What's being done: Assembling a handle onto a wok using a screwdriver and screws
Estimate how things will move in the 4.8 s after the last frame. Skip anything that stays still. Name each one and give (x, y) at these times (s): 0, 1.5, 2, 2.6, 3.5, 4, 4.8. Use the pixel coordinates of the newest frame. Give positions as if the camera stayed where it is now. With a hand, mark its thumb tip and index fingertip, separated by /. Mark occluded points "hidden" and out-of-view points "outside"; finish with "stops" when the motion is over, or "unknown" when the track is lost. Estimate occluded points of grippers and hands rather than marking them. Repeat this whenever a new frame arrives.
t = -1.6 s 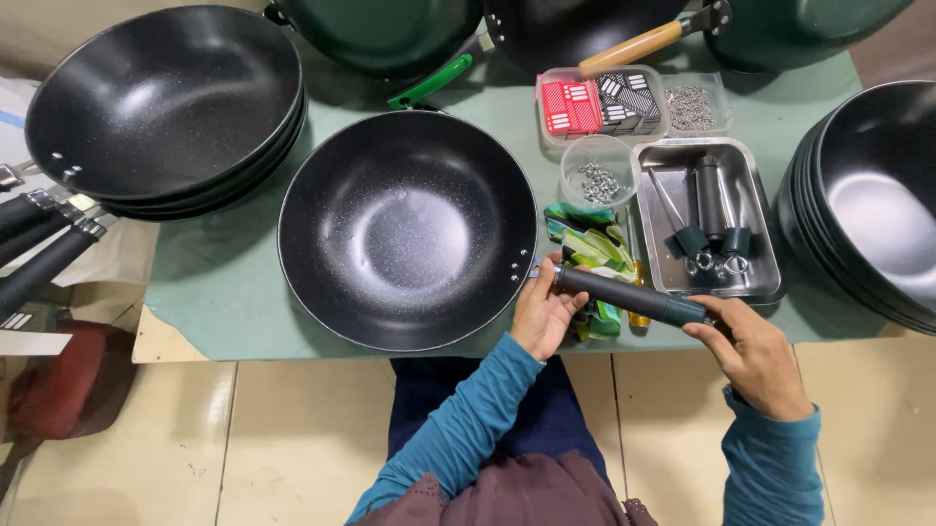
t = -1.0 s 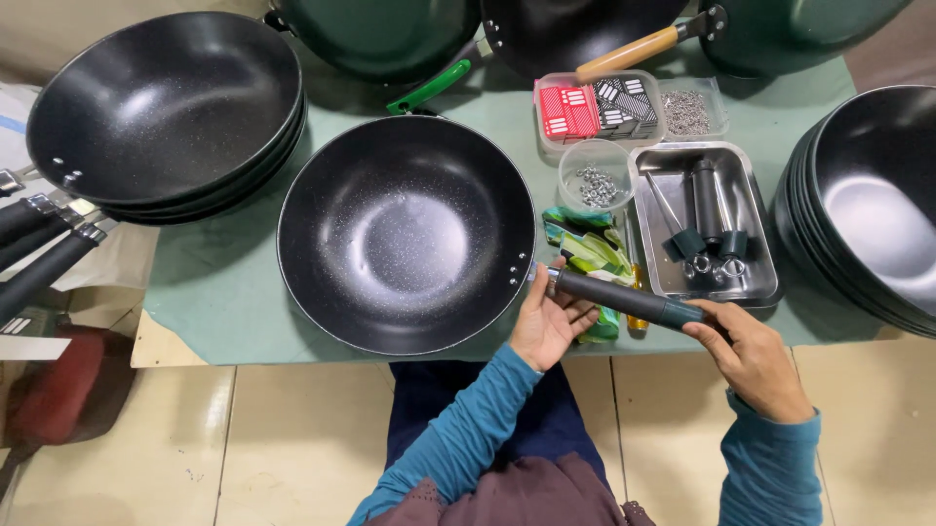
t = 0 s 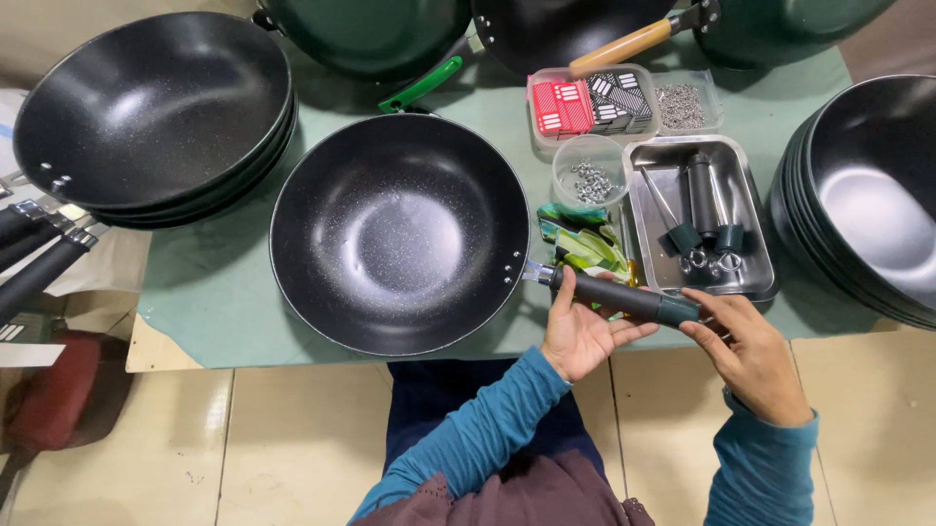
right hand: (688, 327)/(687, 291) (688, 333)/(702, 304) (708, 322)/(706, 312) (709, 333)/(716, 305) (703, 337)/(704, 300) (698, 337)/(704, 303) (706, 321)/(704, 320)

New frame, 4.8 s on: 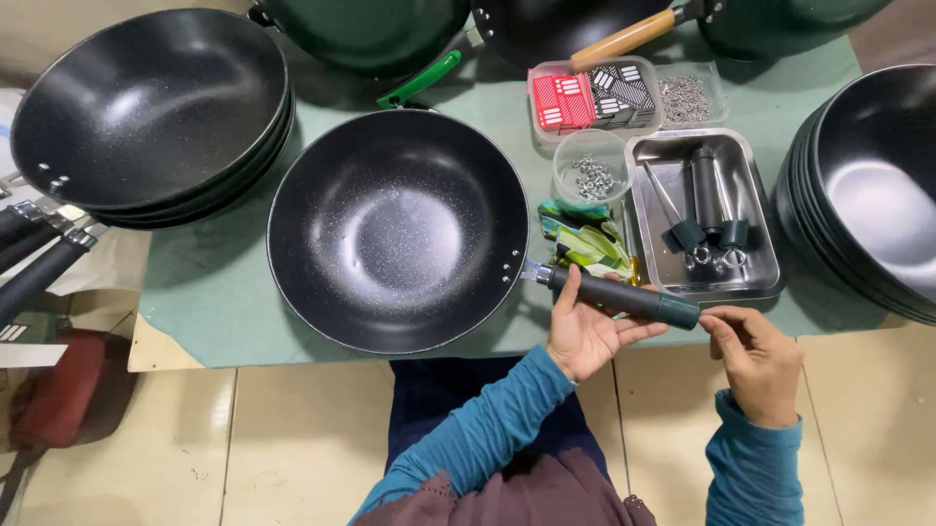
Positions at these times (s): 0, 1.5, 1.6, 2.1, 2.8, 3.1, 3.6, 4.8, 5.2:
left hand: (575, 268)/(618, 282) (593, 273)/(617, 280) (592, 272)/(615, 280) (592, 272)/(616, 279) (591, 271)/(614, 278) (552, 265)/(576, 267) (533, 263)/(557, 259) (538, 264)/(553, 255) (538, 263)/(551, 254)
right hand: (708, 319)/(706, 317) (706, 320)/(699, 298) (707, 316)/(698, 296) (714, 310)/(706, 287) (712, 304)/(702, 286) (713, 303)/(700, 294) (713, 304)/(702, 289) (716, 302)/(709, 281) (716, 299)/(705, 292)

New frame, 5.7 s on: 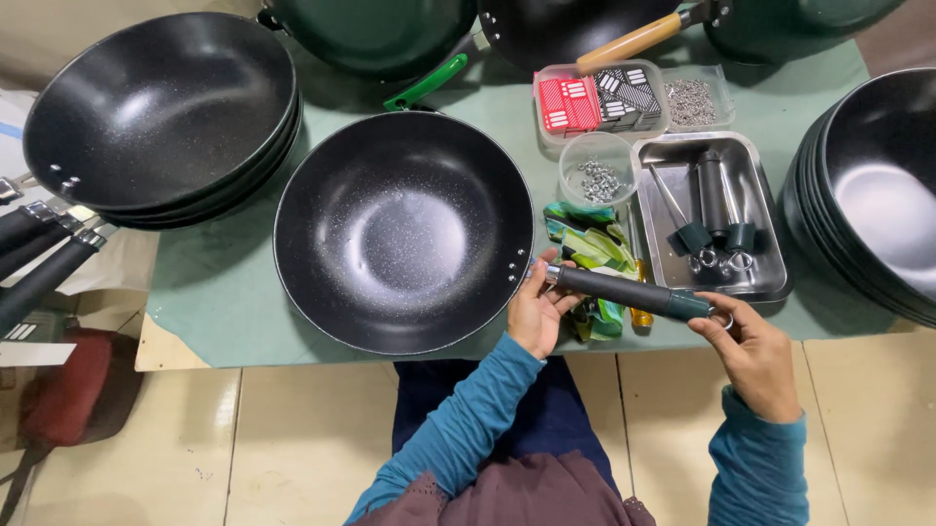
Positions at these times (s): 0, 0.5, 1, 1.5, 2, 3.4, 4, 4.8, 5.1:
right hand: (696, 323)/(701, 296) (692, 321)/(713, 281) (705, 335)/(708, 295) (714, 332)/(705, 292) (713, 329)/(704, 290) (697, 331)/(703, 292) (693, 325)/(699, 285) (685, 338)/(700, 280) (690, 329)/(701, 292)

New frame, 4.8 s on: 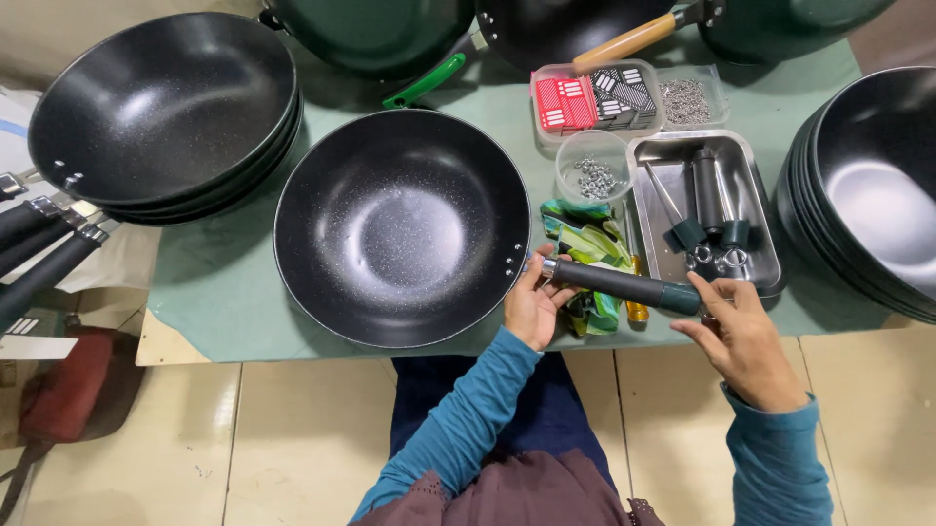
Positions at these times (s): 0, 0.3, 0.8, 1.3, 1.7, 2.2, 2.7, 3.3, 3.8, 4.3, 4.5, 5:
right hand: (679, 330)/(693, 273) (683, 321)/(694, 284) (693, 327)/(692, 281) (695, 332)/(697, 278) (705, 321)/(690, 279) (705, 301)/(685, 280) (709, 300)/(707, 294) (707, 319)/(701, 284) (707, 317)/(701, 285) (709, 305)/(695, 301) (708, 306)/(695, 292) (708, 304)/(704, 307)

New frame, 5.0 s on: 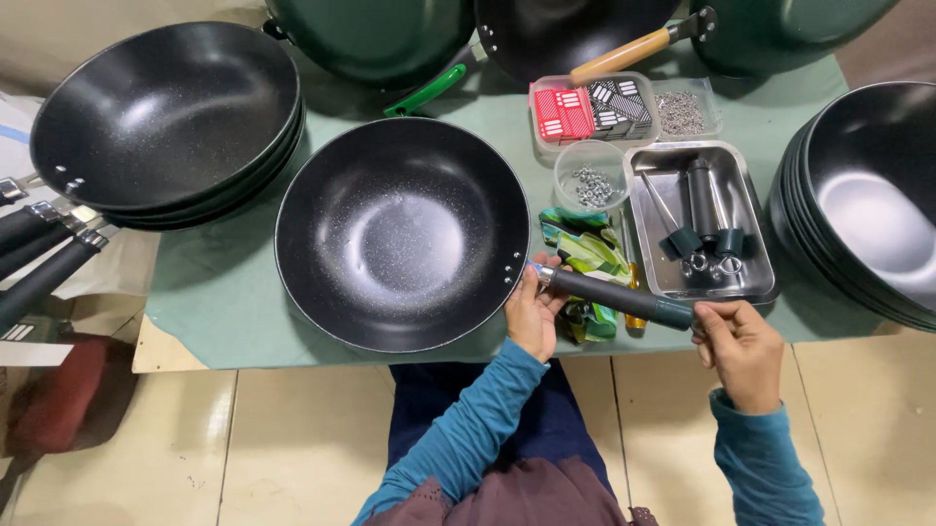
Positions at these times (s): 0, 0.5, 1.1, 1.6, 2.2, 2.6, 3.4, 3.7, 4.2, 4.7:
right hand: (702, 310)/(698, 313) (690, 344)/(695, 294) (697, 334)/(694, 312) (699, 310)/(687, 339) (700, 317)/(691, 302) (693, 324)/(694, 291) (705, 325)/(688, 307) (699, 316)/(688, 298) (698, 334)/(695, 310) (697, 312)/(701, 336)

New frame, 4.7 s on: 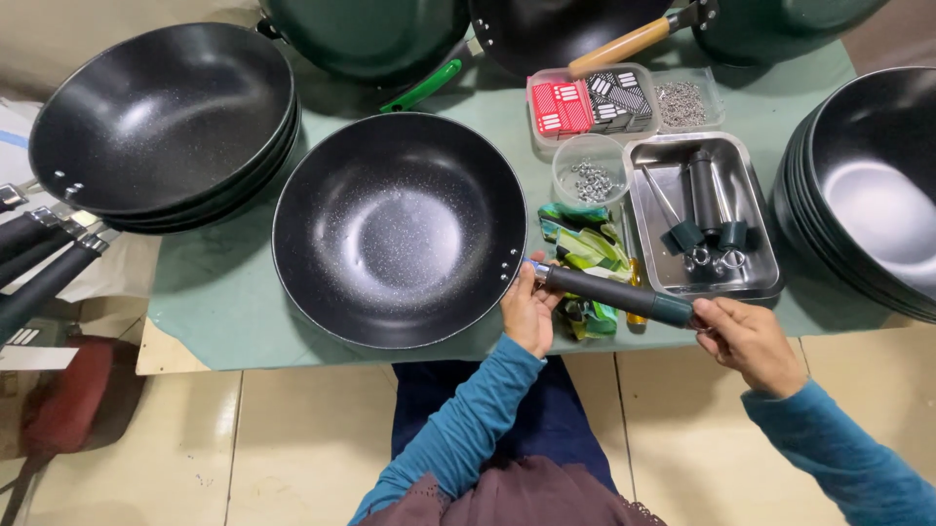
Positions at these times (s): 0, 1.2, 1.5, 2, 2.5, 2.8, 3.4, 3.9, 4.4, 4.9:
right hand: (698, 304)/(702, 327) (698, 322)/(695, 322) (700, 312)/(699, 337) (697, 307)/(702, 296) (691, 336)/(690, 293) (695, 329)/(690, 302) (700, 304)/(696, 331) (695, 300)/(701, 299) (691, 329)/(692, 296) (691, 327)/(692, 297)

